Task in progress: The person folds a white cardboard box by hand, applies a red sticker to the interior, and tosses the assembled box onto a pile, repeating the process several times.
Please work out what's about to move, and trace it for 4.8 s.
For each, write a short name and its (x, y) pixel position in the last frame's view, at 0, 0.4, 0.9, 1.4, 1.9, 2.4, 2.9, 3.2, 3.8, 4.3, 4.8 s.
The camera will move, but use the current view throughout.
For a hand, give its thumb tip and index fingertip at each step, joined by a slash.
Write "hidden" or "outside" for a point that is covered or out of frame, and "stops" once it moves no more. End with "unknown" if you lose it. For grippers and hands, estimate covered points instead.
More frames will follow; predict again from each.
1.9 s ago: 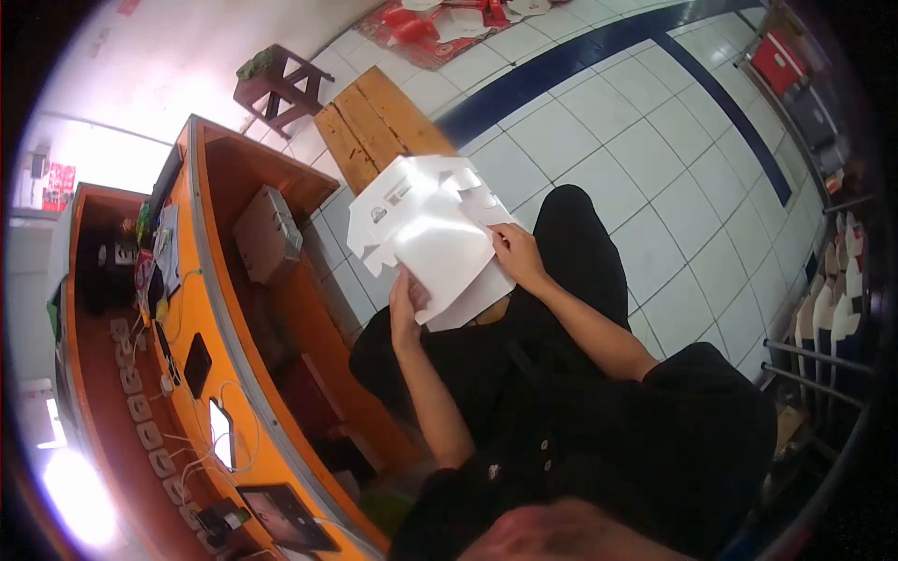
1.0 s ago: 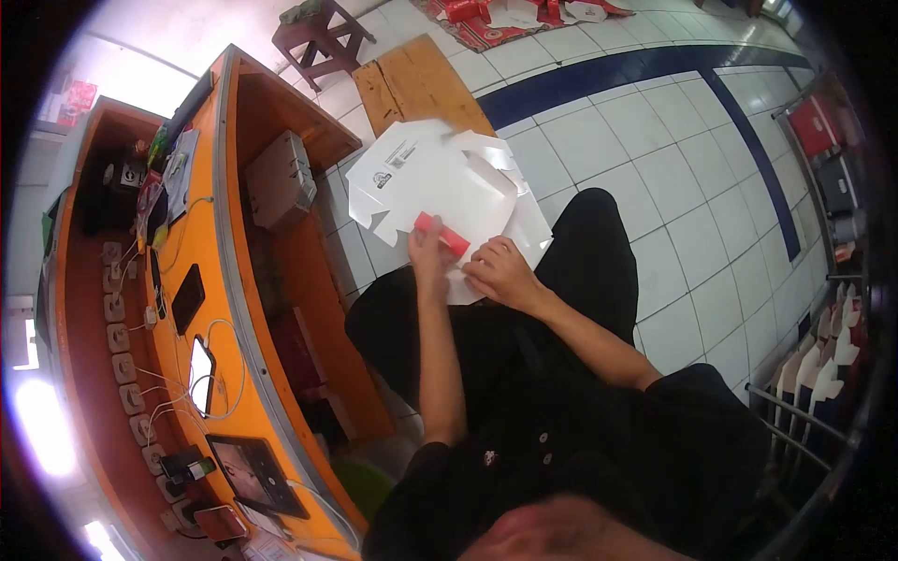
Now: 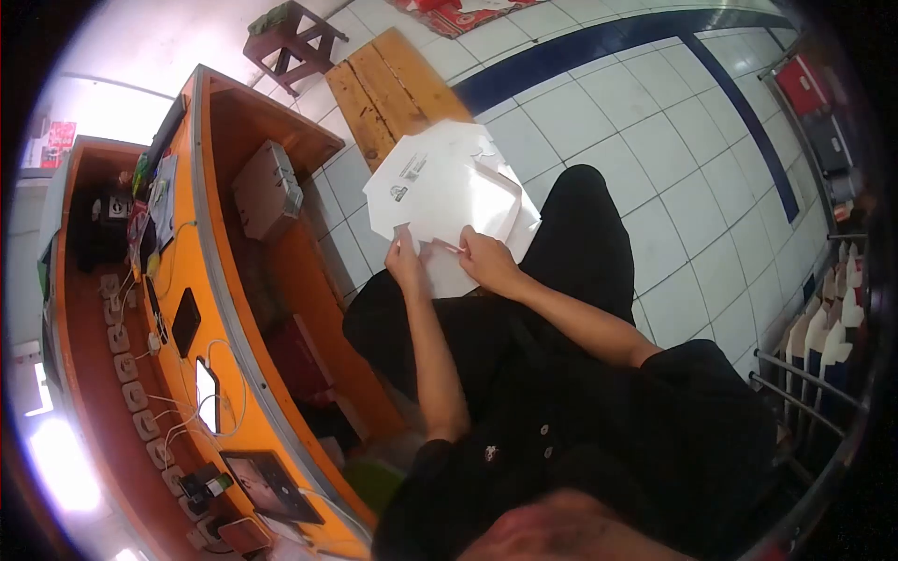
white and red cardboard box: (443, 199) (450, 202) (458, 215) (449, 225) (447, 233) (442, 235) (444, 227) outside hidden hidden hidden
white and red cardboard box: hidden hidden (432, 156) (432, 156) (432, 156) (432, 156) (432, 156) (432, 156) (461, 199) stops
left hand: (403, 229)/(413, 226) (429, 238)/(429, 239) (432, 245)/(436, 252) (503, 221)/(494, 228) (483, 218)/(489, 219) (453, 294)/(446, 290) (402, 296)/(379, 284) (384, 300)/(369, 295) (434, 270)/(403, 267) (435, 271)/(404, 262) (447, 255)/(421, 240)
right hand: (463, 253)/(468, 249) (455, 250)/(457, 243) (488, 184)/(498, 167) (494, 186)/(499, 186) (488, 209)/(498, 209) (511, 253)/(512, 239) (501, 256)/(515, 242) outside (506, 228)/(527, 198) (516, 224)/(519, 195) (483, 221)/(482, 199)

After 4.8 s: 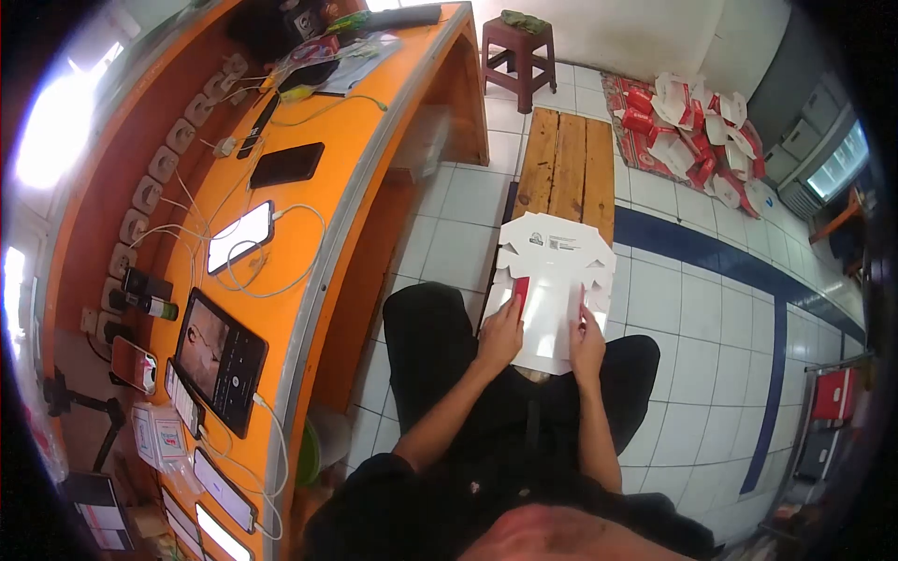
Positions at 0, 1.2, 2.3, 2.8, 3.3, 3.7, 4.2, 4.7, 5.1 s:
white and red cardboard box: (550, 289) (542, 277) (554, 282) (546, 282) (540, 268) (540, 276) (539, 274) (545, 286) (550, 294)
left hand: (524, 323)/(517, 297) (573, 313)/(574, 312) (530, 278)/(526, 265) (525, 296)/(523, 301) (531, 293)/(530, 295) (532, 295)/(531, 294) (541, 304)/(538, 308) (505, 288)/(508, 291) (517, 307)/(516, 308)
right hand: (573, 324)/(584, 308) (579, 334)/(579, 326) (584, 325)/(590, 322) (593, 327)/(595, 318) (519, 369)/(532, 343) (551, 343)/(559, 346) (552, 338)/(557, 341) (534, 343)/(540, 342) (528, 336)/(532, 328)

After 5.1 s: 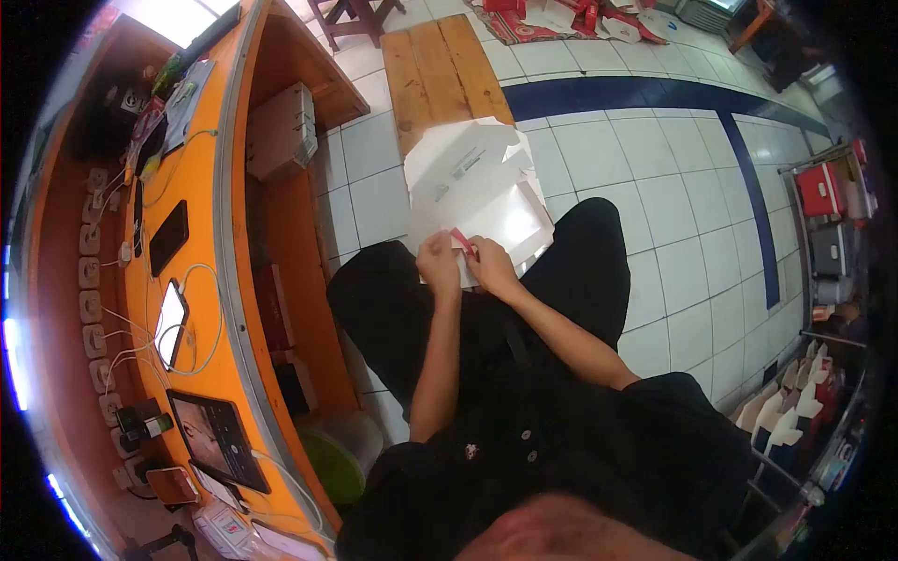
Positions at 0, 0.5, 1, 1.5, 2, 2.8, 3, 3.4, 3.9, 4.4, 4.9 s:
white and red cardboard box: (477, 201) (481, 205) (471, 213) (457, 228) (456, 226) (463, 216) (479, 76) hidden hidden hidden hidden
white and red cardboard box: (479, 151) (479, 151) (479, 151) (479, 151) (479, 151) (479, 151) (479, 151) (476, 201) (472, 202) stops
left hand: (443, 232)/(444, 233) (443, 235)/(444, 244) (478, 233)/(463, 238) (487, 230)/(491, 236) (444, 248)/(440, 236) (376, 278)/(350, 263) (368, 277)/(349, 263) (420, 254)/(401, 243) (438, 257)/(409, 242) (435, 247)/(419, 232) (482, 243)/(465, 216)
right hand: (470, 254)/(470, 244) (520, 184)/(530, 166) (508, 180)/(510, 180) (495, 219)/(501, 221) (501, 236)/(506, 208) (505, 258)/(519, 244) (523, 83)/(523, 62) (509, 163)/(533, 127) (522, 234)/(548, 214) (530, 212)/(530, 198) (496, 239)/(504, 215)

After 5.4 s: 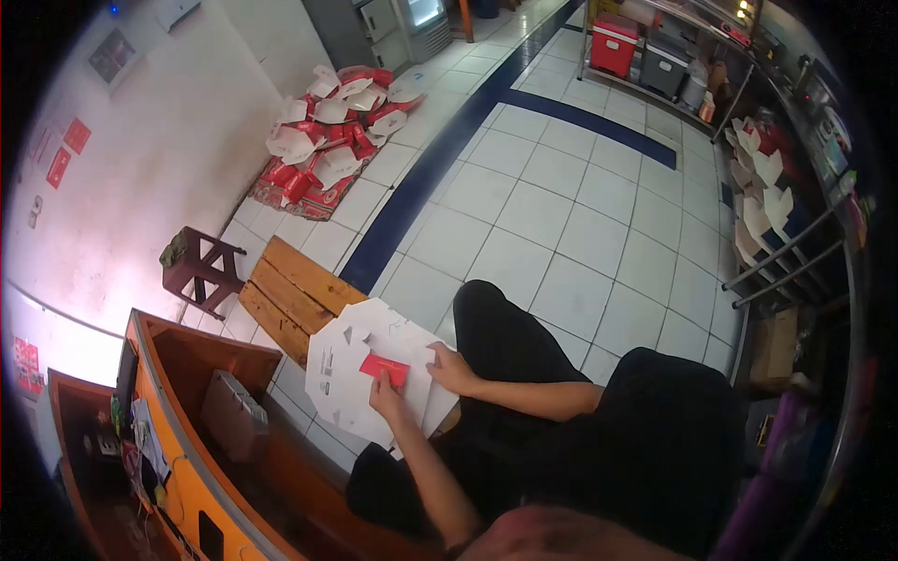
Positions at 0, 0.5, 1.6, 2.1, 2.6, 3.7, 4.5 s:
white and red cardboard box: (376, 379) (376, 383) (374, 391) (357, 392) (363, 380) (398, 384) (398, 397)
left hand: (381, 368)/(387, 370) (407, 376)/(405, 370) (360, 418)/(365, 413) (357, 415)/(362, 415) (362, 419)/(368, 414) (386, 426)/(389, 429) (414, 385)/(418, 386)
right hand: (426, 366)/(425, 349) (416, 376)/(415, 374) (404, 378)/(395, 358) (400, 426)/(402, 419) (398, 416)/(402, 411) (391, 351)/(394, 332) (407, 371)/(415, 370)

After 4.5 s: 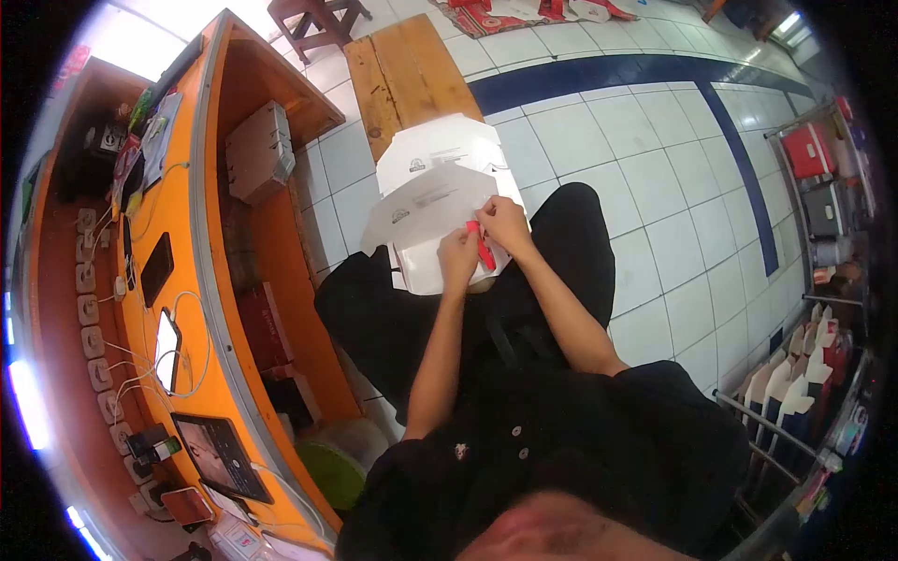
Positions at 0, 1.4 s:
white and red cardboard box: (438, 227) (417, 99)
left hand: (474, 229)/(474, 233) (349, 291)/(321, 284)
right hand: (478, 212)/(485, 217) (486, 108)/(482, 90)

